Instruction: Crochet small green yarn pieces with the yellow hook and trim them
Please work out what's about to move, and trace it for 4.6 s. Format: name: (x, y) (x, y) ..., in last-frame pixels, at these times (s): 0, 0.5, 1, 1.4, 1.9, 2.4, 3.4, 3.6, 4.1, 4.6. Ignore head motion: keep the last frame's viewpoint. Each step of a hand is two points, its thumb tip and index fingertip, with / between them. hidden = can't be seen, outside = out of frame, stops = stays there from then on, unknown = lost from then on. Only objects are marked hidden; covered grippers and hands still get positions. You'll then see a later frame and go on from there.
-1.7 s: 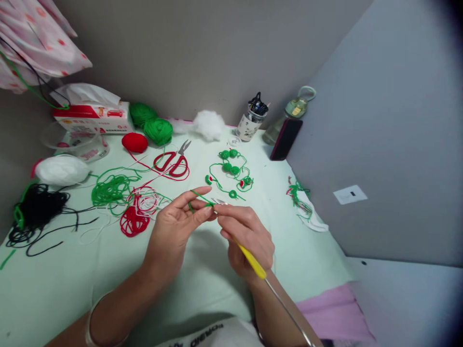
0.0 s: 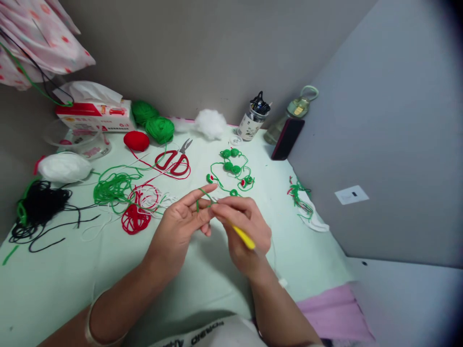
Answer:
yellow crochet hook: (244, 237) (256, 212) (258, 205) (256, 206) (252, 200) (254, 207) (271, 204) (266, 204) (265, 204) (258, 207)
small green crochet piece: (212, 205) (217, 210) (215, 209) (218, 206) (218, 203) (217, 207) (213, 207) (214, 207) (215, 210) (219, 213)
left hand: (220, 205)/(220, 188) (219, 205)/(215, 183) (218, 205)/(212, 182) (219, 206)/(220, 189) (215, 202)/(219, 189) (221, 206)/(219, 189) (217, 204)/(217, 187) (217, 204)/(217, 187) (220, 205)/(219, 188) (222, 213)/(214, 180)
right hand: (223, 215)/(215, 207) (231, 207)/(221, 202) (235, 204)/(225, 202) (233, 202)/(226, 198) (237, 197)/(230, 195) (232, 201)/(225, 198) (251, 198)/(240, 199) (248, 200)/(237, 202) (246, 201)/(236, 202) (237, 204)/(225, 207)

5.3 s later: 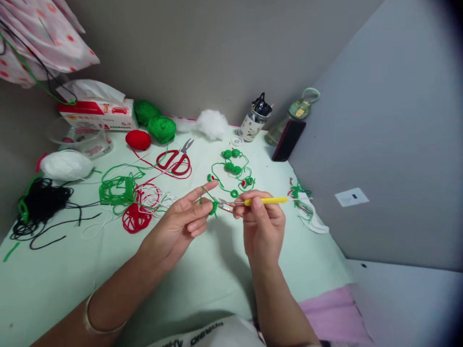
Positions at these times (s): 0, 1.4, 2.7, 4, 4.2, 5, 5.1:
yellow crochet hook: (268, 200) (273, 205) (262, 214) (250, 228) (256, 202) stops
right hand: (253, 197)/(242, 200) (253, 203)/(241, 203) (234, 210)/(223, 206) (227, 212)/(218, 204) (237, 200)/(230, 196) (228, 203)/(226, 199) (230, 203)/(225, 199)

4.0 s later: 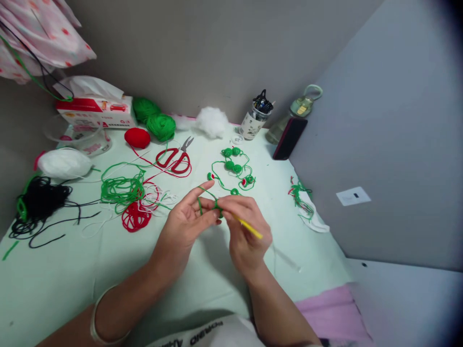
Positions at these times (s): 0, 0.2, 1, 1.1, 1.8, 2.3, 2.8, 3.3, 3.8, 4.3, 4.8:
yellow crochet hook: (250, 228) (257, 202) (252, 201) (253, 202) (239, 236) (259, 198) (271, 200) (270, 229) (260, 232) (258, 217) (242, 232)
small green crochet piece: (218, 210) (220, 210) (221, 208) (220, 210) (222, 206) (223, 204) (221, 208) (219, 206) (217, 207) (216, 204) (212, 203)
left hand: (223, 207)/(216, 183) (221, 205)/(219, 186) (220, 204)/(220, 183) (222, 204)/(218, 182) (221, 205)/(213, 181) (218, 204)/(219, 186) (218, 201)/(219, 186) (219, 204)/(216, 186) (219, 203)/(216, 184) (215, 202)/(209, 182) (216, 199)/(208, 183)
right hand: (227, 212)/(218, 204) (237, 200)/(230, 196) (228, 203)/(226, 199) (230, 203)/(226, 199) (223, 211)/(215, 201) (241, 196)/(235, 195) (248, 199)/(237, 201) (237, 213)/(225, 214) (231, 216)/(219, 217) (231, 205)/(222, 206) (223, 212)/(211, 207)

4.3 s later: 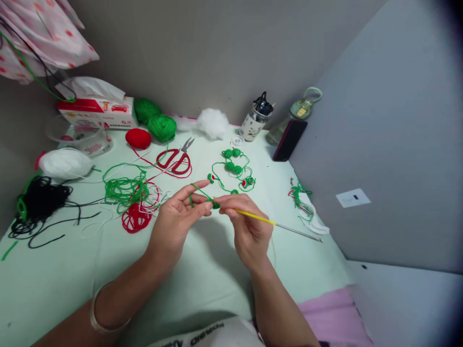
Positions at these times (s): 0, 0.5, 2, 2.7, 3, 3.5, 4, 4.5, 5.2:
yellow crochet hook: (258, 218) (242, 233) (270, 217) (273, 200) (256, 207) (250, 207) (253, 207) (255, 213) (256, 230)
left hand: (216, 202)/(209, 182) (216, 200)/(208, 183) (219, 199)/(220, 188) (221, 202)/(226, 194) (226, 209)/(223, 187) (223, 207)/(219, 184) (214, 198)/(211, 180) (222, 206)/(215, 183) (219, 200)/(215, 180)
right hand: (231, 206)/(222, 206) (223, 212)/(211, 208) (240, 209)/(233, 203) (251, 198)/(241, 199) (231, 202)/(225, 202) (222, 204)/(227, 200) (231, 201)/(226, 195) (228, 205)/(223, 199) (226, 211)/(219, 204)

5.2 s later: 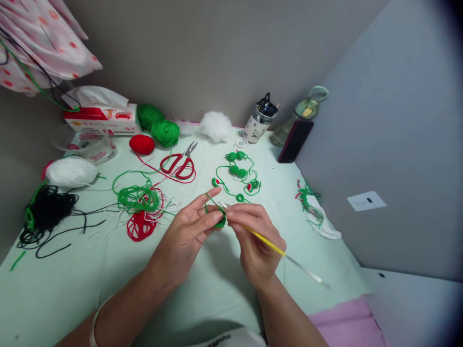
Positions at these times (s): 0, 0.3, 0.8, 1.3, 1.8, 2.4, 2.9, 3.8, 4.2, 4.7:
yellow crochet hook: (267, 242) (251, 257) (266, 219) (270, 209) (277, 216) (256, 269) (274, 231) (275, 231) (266, 254) (268, 245)
small green crochet piece: (221, 220) (222, 229) (224, 216) (224, 212) (223, 212) (217, 210) (223, 215) (220, 212) stops
left hand: (225, 209)/(221, 186) (226, 212)/(224, 191) (229, 216)/(224, 189) (223, 208)/(226, 195) (220, 208)/(222, 193) (218, 211)/(217, 191) (221, 209)/(220, 188) (219, 212)/(219, 195) (216, 211)/(217, 198) (218, 210)/(213, 190)
right hand: (234, 220)/(226, 214) (232, 224)/(221, 214) (239, 213)/(233, 210) (248, 207)/(241, 206) (249, 212)/(239, 211) (231, 230)/(218, 226) (241, 220)/(234, 216) (242, 221)/(233, 217) (234, 227)/(223, 224) (234, 227)/(222, 225)

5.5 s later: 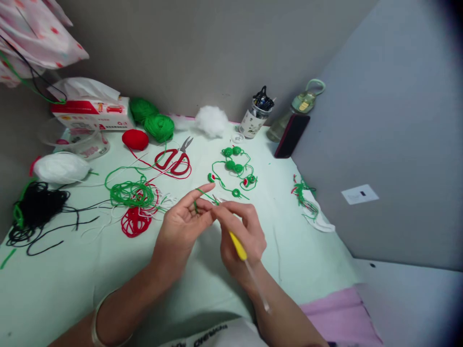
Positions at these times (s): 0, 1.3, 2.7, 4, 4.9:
yellow crochet hook: (238, 245) (261, 214) (249, 203) (184, 155) (195, 160)
small green crochet piece: hidden (218, 215) (217, 221) (181, 190) (193, 199)
small thread scissors: hidden hidden hidden (225, 205) (202, 211)
left hand: (217, 206)/(211, 183) (221, 208)/(220, 184) (220, 207)/(219, 204) (189, 192)/(183, 182) (195, 201)/(192, 193)
right hand: (226, 214)/(214, 207) (235, 208)/(227, 207) (229, 203)/(222, 204) (239, 211)/(230, 210) (202, 219)/(207, 209)

